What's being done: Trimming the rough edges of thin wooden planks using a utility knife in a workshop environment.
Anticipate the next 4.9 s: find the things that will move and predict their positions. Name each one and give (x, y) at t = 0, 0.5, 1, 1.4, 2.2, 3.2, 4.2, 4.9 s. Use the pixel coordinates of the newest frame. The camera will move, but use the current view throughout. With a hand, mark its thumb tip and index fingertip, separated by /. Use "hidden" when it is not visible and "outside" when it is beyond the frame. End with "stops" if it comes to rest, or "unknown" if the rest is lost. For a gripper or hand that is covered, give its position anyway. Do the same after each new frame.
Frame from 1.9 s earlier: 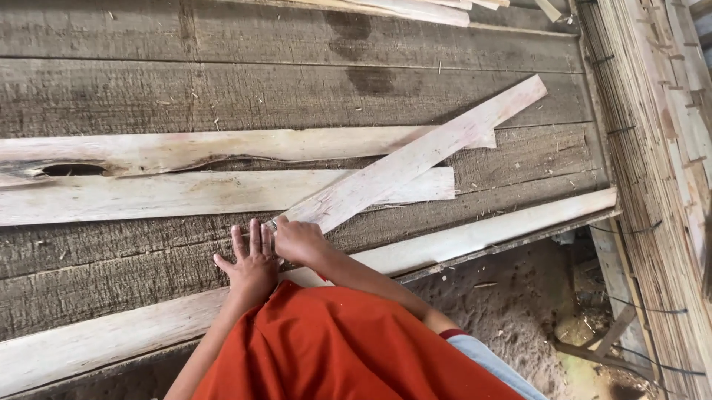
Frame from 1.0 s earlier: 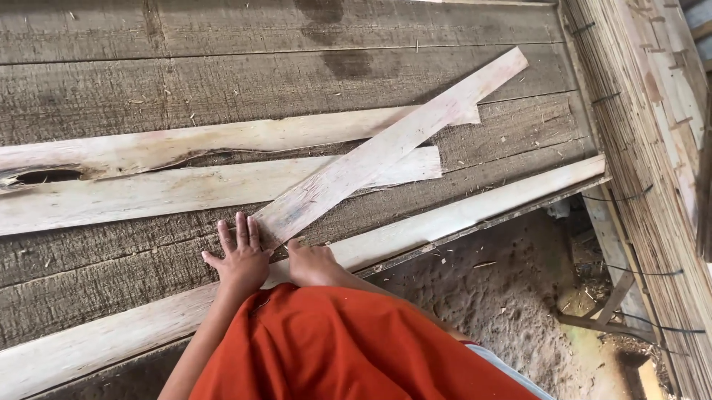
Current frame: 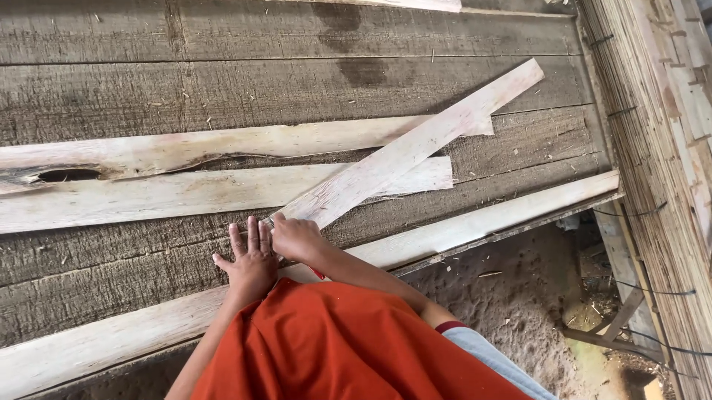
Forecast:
red utility knife: (298, 249) (301, 256) (289, 256) (301, 259) (280, 231) hidden (282, 231) hidden
right hand: (274, 229)/(280, 229) (281, 237)/(284, 238) (292, 254)/(296, 252) (300, 266)/(305, 265) (276, 235)/(283, 233) (278, 250)/(288, 241) (282, 230)/(286, 230) (278, 233)/(282, 232)

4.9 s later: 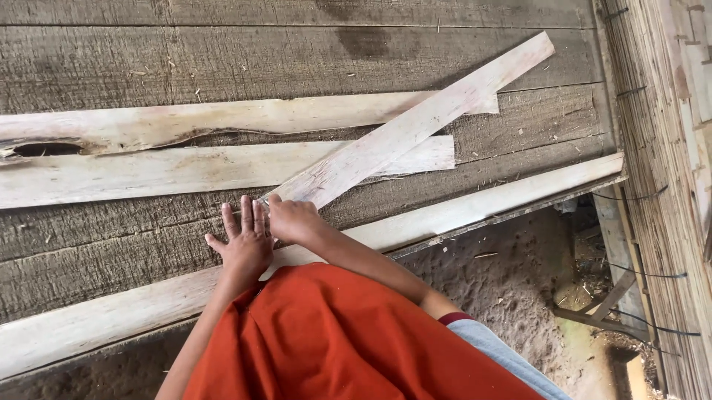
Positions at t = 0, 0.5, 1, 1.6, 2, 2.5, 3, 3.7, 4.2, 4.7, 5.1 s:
red utility knife: hidden hidden hidden (276, 211) (274, 210) (294, 229) (295, 232) (295, 236) (290, 227) (274, 207) (294, 229)
right hand: (274, 212)/(277, 211) (286, 227)/(288, 228) (293, 238)/(297, 237) (276, 216)/(281, 213) (271, 212)/(276, 211) (270, 209)/(274, 210) (287, 227)/(289, 228) (299, 245)/(302, 243) (291, 235)/(296, 231) (273, 212)/(275, 208) (274, 212)/(276, 207)

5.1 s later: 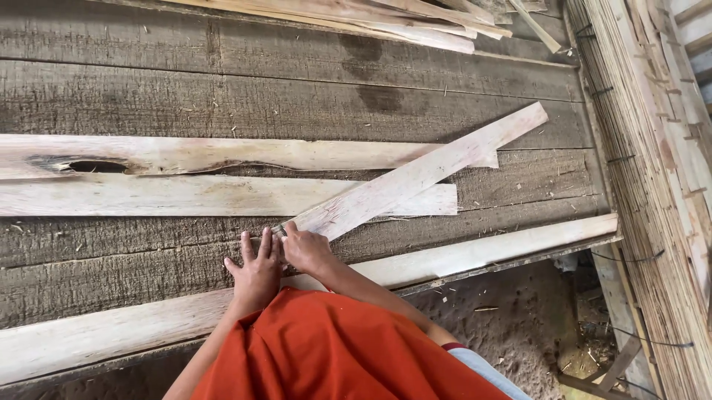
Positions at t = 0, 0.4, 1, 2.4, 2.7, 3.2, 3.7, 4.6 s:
red utility knife: (305, 259) (305, 259) (309, 262) (293, 241) (285, 236) (298, 251) (312, 267) hidden
left hand: (282, 270)/(276, 240) (281, 268)/(274, 240) (275, 267)/(276, 241) (269, 267)/(272, 239) (277, 268)/(273, 240) (277, 269)/(272, 241) (266, 269)/(272, 241) (277, 267)/(271, 238)
right hand: (289, 241)/(290, 237) (289, 241)/(290, 236) (282, 242)/(289, 239) (297, 250)/(300, 244) (287, 241)/(291, 239) (280, 240)/(287, 238) (285, 252)/(294, 249) (310, 277)/(311, 272)

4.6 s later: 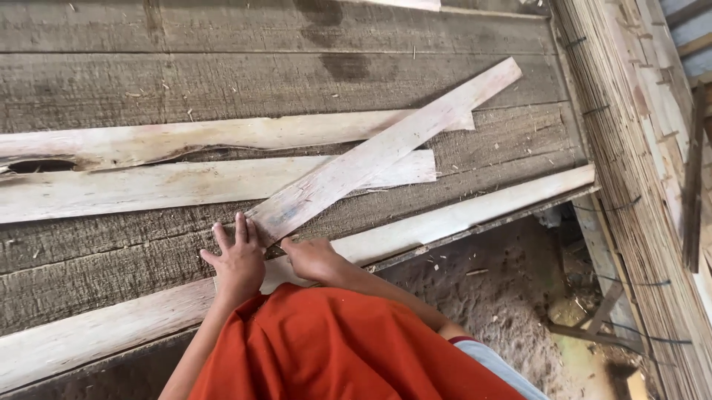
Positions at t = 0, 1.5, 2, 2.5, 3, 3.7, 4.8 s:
tapered pale wooden plank: (384, 150) (391, 143) (391, 151) (395, 151) (408, 151) stops
left hand: (257, 252)/(248, 224) (229, 193)/(252, 208) (215, 204)/(247, 223) (273, 226)/(254, 257) (282, 235)/(263, 260) (237, 195)/(260, 214) (257, 188)/(298, 209)
right hand: (291, 258)/(292, 253) (325, 175)/(298, 175) (331, 181)/(307, 169) (331, 178)/(308, 189) (359, 181)/(336, 172) (354, 181)/(325, 169) (349, 167)/(307, 166)

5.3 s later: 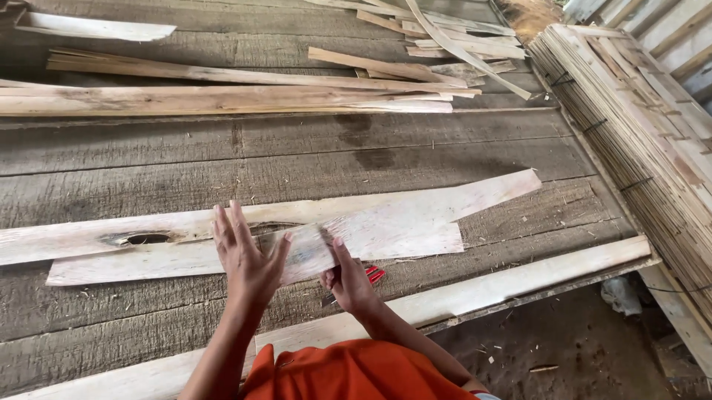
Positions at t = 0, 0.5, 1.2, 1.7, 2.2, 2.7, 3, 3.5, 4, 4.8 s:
tapered pale wooden plank: (407, 219) (403, 222) (403, 221) (397, 223) (397, 224) (395, 230) (395, 229) (398, 223) (396, 222) (417, 223)
left hand: (287, 236)/(233, 200) (287, 250)/(249, 212) (284, 258)/(221, 233) (289, 260)/(244, 236) (289, 263)/(252, 226) (256, 252)/(270, 226) (260, 255)/(264, 233) (265, 266)/(265, 261) (259, 258)/(271, 275) (251, 261)/(263, 281)
right hand: (337, 239)/(317, 260) (335, 245)/(318, 273) (339, 237)/(323, 240) (330, 243)/(306, 263) (327, 246)/(303, 263) (341, 255)/(321, 276) (331, 252)/(318, 261) (320, 263)/(319, 273) (330, 258)/(326, 263) (330, 261)/(326, 265)

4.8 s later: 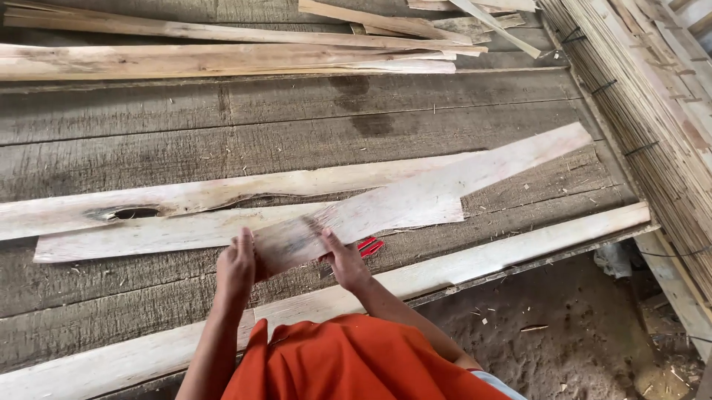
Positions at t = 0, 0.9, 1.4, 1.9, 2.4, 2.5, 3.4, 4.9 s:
tapered pale wooden plank: (421, 192) (410, 190) (415, 191) (411, 188) (407, 182) (407, 182) (411, 184) (412, 194)
red utility knife: (360, 250) (352, 258) (354, 255) (349, 259) (347, 258) (347, 256) (352, 255) (294, 258)
small wood offcut: hidden hidden hidden hidden (267, 231) (262, 235) (267, 247) (259, 245)
left hand: (249, 234)/(262, 253) (284, 237)/(291, 277) (292, 242)/(285, 264) (291, 239)/(294, 274) (275, 226)/(277, 256) (281, 229)/(276, 259) (283, 240)/(290, 261) (290, 278)/(282, 264)
right hand: (331, 232)/(326, 236) (338, 219)/(338, 220) (336, 220)/(336, 224) (351, 214)/(347, 220) (351, 200)/(336, 208) (347, 206)/(337, 215) (320, 247)/(331, 254) (292, 265)/(298, 259)

